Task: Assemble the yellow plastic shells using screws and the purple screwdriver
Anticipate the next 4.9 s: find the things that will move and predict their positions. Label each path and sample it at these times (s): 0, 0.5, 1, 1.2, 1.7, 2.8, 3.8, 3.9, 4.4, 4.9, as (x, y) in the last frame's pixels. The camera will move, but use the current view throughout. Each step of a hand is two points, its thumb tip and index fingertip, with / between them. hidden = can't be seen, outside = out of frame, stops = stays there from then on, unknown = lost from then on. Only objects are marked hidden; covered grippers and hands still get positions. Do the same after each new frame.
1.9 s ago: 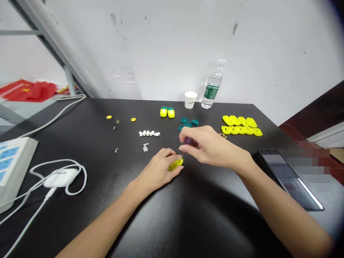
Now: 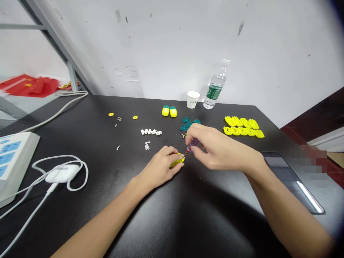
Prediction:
purple screwdriver: (192, 144) (194, 141) (194, 144) (194, 143) (192, 143) (194, 144) (191, 144) (192, 144) (192, 144) (229, 120)
right hand: (193, 148)/(190, 148) (186, 143)/(197, 147) (196, 147)/(194, 147) (194, 145)/(195, 148) (192, 146)/(192, 146) (192, 145)/(197, 151) (196, 148)/(191, 147) (195, 147)/(192, 147) (192, 146)/(195, 147) (222, 123)/(225, 122)

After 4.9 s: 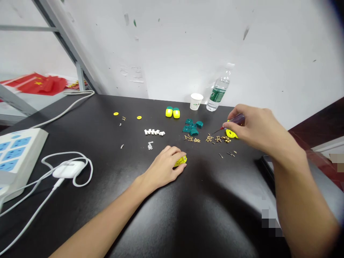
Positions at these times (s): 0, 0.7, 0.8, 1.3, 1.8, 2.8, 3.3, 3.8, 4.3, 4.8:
purple screwdriver: (233, 123) (227, 131) (227, 131) (226, 131) (206, 138) (202, 140) (198, 139) (198, 139) (201, 137) (199, 140)
left hand: (185, 164)/(187, 156) (185, 166)/(187, 154) (185, 166)/(187, 154) (186, 167)/(188, 154) (187, 161)/(186, 150) (182, 154)/(183, 155) (181, 153)/(181, 155) (183, 154)/(181, 152) (187, 166)/(183, 155) (186, 166)/(185, 158)
right hand: (226, 125)/(228, 124) (226, 133)/(225, 134) (226, 133)/(225, 134) (225, 132)/(225, 134) (204, 139)/(204, 142) (200, 141)/(199, 145) (196, 140)/(198, 144) (192, 137)/(198, 142) (197, 138)/(201, 141) (197, 140)/(200, 143)

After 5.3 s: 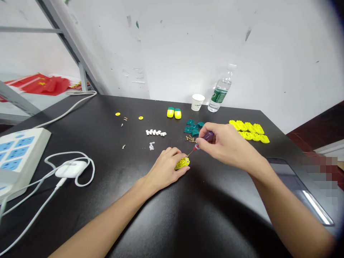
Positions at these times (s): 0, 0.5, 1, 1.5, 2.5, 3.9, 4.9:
purple screwdriver: (203, 140) (201, 141) (200, 142) (194, 143) stops
right hand: (199, 140)/(203, 144) (198, 142)/(202, 145) (195, 143)/(200, 145) (192, 145)/(189, 144) (189, 140)/(193, 143) (193, 145)/(189, 142) (189, 144)/(193, 143)

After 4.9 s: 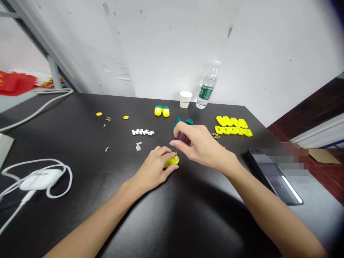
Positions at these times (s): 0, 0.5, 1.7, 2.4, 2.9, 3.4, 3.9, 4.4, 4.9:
right hand: (174, 143)/(178, 142) (180, 143)/(170, 138) (175, 142)/(183, 141) (179, 141)/(183, 140) (178, 137)/(181, 138) (181, 141)/(180, 142) (180, 140)/(180, 140) (180, 142)/(173, 135) (176, 143)/(169, 138)

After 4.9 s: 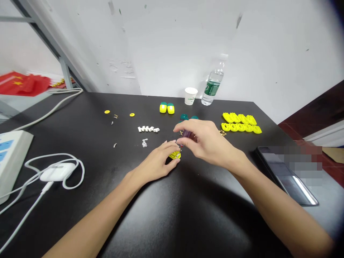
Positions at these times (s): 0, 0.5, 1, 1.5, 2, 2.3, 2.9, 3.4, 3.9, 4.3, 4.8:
right hand: (181, 139)/(174, 134) (188, 139)/(176, 136) (184, 134)/(182, 135) (188, 139)/(190, 143) (191, 144)/(182, 139) (184, 137)/(183, 136) (186, 137)/(177, 130) (180, 135)/(169, 124) (185, 133)/(182, 125) (190, 141)/(174, 132) (179, 135)/(173, 117)

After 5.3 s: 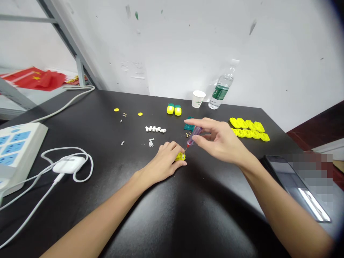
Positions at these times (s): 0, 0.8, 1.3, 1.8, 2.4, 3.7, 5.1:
right hand: (192, 138)/(183, 124) (192, 140)/(182, 132) (192, 138)/(188, 135) (192, 137)/(191, 136) (193, 137)/(189, 134) (190, 140)/(191, 140) (193, 140)/(185, 135)

